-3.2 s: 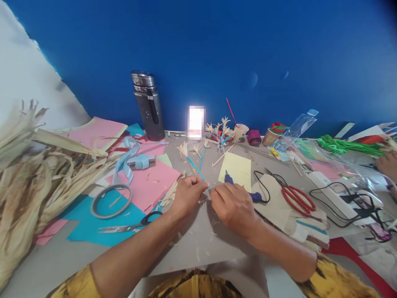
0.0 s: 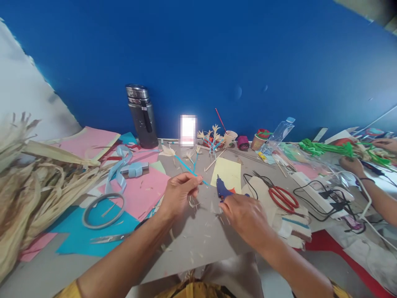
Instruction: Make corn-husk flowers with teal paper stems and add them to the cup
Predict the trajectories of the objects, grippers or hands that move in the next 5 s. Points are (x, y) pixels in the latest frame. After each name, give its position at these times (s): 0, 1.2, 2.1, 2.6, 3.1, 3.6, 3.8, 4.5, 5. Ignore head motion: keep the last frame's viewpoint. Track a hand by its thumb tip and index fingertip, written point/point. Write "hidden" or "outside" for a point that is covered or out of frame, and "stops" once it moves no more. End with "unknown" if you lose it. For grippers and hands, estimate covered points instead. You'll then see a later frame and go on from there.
corn-husk flower sprig with teal stem: (185, 165) (197, 180) stops
left hand: (203, 179)/(199, 186) (230, 235)/(231, 228) (200, 266)/(201, 263) (187, 280)/(196, 280) (173, 264)/(166, 276) (188, 281)/(198, 281) (186, 275)/(195, 282) (192, 293)/(188, 281) (195, 285)/(188, 283)
right hand: (222, 200)/(229, 211) (254, 236)/(233, 240) outside/(199, 255) outside/(197, 274) outside/(205, 272) (203, 295)/(188, 279) outside/(192, 294) outside/(192, 273) outside/(188, 266)

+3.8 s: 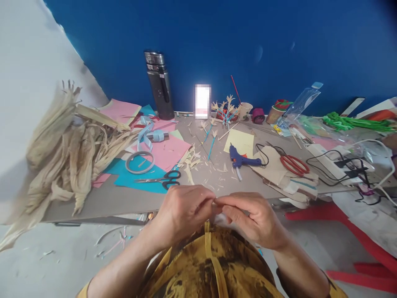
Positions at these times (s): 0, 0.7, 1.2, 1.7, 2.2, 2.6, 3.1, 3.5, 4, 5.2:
left hand: (207, 197)/(213, 202) (213, 197)/(210, 195) (215, 195)/(210, 195) (213, 195)/(209, 195) (205, 194)/(205, 191) (200, 195)/(208, 201) (199, 197)/(207, 201) (197, 190)/(203, 187) (183, 183)/(184, 190) (198, 192)/(202, 191)
right hand: (223, 211)/(212, 207) (222, 216)/(212, 191) (218, 220)/(208, 191) (219, 221)/(206, 191) (212, 215)/(206, 188) (211, 216)/(206, 189) (210, 216)/(204, 189) (210, 212)/(202, 187) (211, 217)/(202, 191) (212, 210)/(204, 184)

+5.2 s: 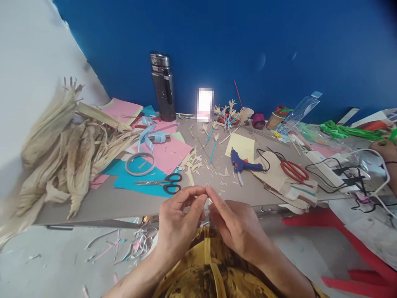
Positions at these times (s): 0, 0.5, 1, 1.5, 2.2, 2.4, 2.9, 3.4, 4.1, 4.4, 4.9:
left hand: (202, 197)/(206, 195) (198, 190)/(201, 195) (136, 240)/(130, 246) (209, 189)/(213, 189) (193, 177)/(187, 195) (206, 183)/(207, 184) (220, 187)/(223, 184) (215, 187)/(219, 184) (216, 184)/(213, 183) (214, 186)/(214, 183) (215, 185)/(217, 182)
right hand: (215, 215)/(208, 188) (213, 217)/(207, 186) (225, 191)/(218, 200) (226, 199)/(213, 185) (227, 198)/(214, 186) (226, 192)/(214, 186) (221, 187)/(219, 192) (221, 188)/(217, 191) (216, 189)/(211, 190) (216, 189)/(211, 188) (220, 190)/(213, 182)

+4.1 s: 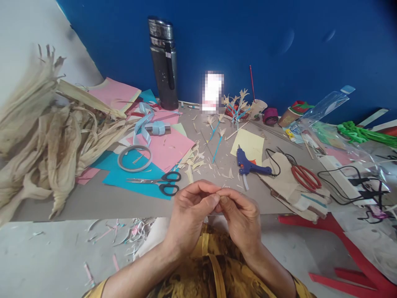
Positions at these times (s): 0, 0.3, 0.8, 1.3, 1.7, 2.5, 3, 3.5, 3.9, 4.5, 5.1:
left hand: (221, 195)/(218, 193) (218, 197)/(219, 194) (219, 197)/(223, 194) (217, 194)/(224, 192) (221, 196)/(224, 192) (207, 185)/(211, 197) (229, 207)/(246, 202) (219, 199)/(222, 214) (217, 199)/(223, 202) (247, 213)/(256, 223) (228, 144)/(222, 151)
right hand: (220, 198)/(214, 198) (220, 199)/(213, 198) (224, 201)/(218, 194) (222, 200)/(216, 196) (222, 199)/(215, 197) (233, 191)/(224, 195) (239, 208)/(233, 214) (235, 217)/(229, 221) (230, 206)/(221, 212) (246, 223)/(236, 218) (302, 194)/(284, 206)

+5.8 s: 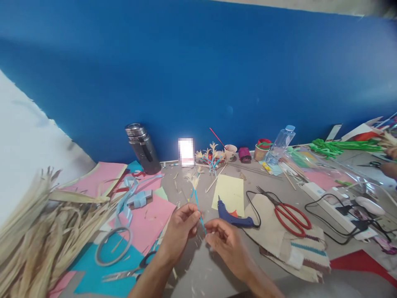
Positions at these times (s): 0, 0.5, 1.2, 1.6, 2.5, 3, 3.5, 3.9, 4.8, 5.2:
corn-husk flower sprig with teal stem: (196, 199) (227, 191) (208, 181) (193, 179) (201, 186) (205, 187) stops
corn-husk flower sprig with teal stem: (192, 191) (193, 183) (185, 181) (184, 181) (186, 184) (187, 186) (193, 187) stops
left hand: (202, 212)/(199, 217) (191, 193)/(191, 195) (196, 199)/(192, 202) (189, 199)/(191, 202) (192, 202)/(192, 204) (193, 204)/(192, 206) (195, 204)/(192, 210) (199, 207)/(199, 210) (200, 210)/(203, 215) (200, 210)/(201, 214)
right hand: (206, 236)/(205, 235) (222, 217)/(224, 223) (195, 201)/(200, 205) (185, 199)/(191, 202) (190, 208)/(195, 206) (194, 207)/(194, 202) (197, 195)/(199, 196) (198, 195)/(200, 200) (195, 200)/(198, 202) (197, 198)/(197, 202)

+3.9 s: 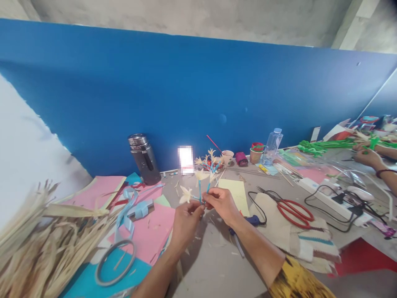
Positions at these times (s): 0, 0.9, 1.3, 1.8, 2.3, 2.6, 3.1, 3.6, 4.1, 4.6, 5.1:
corn-husk flower sprig with teal stem: (199, 191) (200, 190) (198, 190) (190, 191) (193, 189) (195, 190) (202, 182) (205, 182) (206, 181) (210, 182) (210, 179)
left hand: (204, 207)/(205, 211) (206, 211)/(209, 216) (206, 210)/(207, 215) (203, 206)/(203, 211) (200, 206)/(200, 204) (200, 206)/(201, 207) (205, 207)/(202, 199) (203, 206)/(200, 204) (208, 209)/(208, 211) (205, 203)/(206, 203) (207, 207)/(205, 204)
right hand: (203, 195)/(205, 201) (200, 200)/(203, 203) (202, 198)/(203, 203) (200, 201)/(203, 204) (200, 202)/(204, 209) (202, 203)/(204, 209) (204, 201)/(207, 207) (205, 194)/(212, 202) (204, 197)/(206, 204) (206, 194)/(209, 202) (208, 191)/(213, 200)

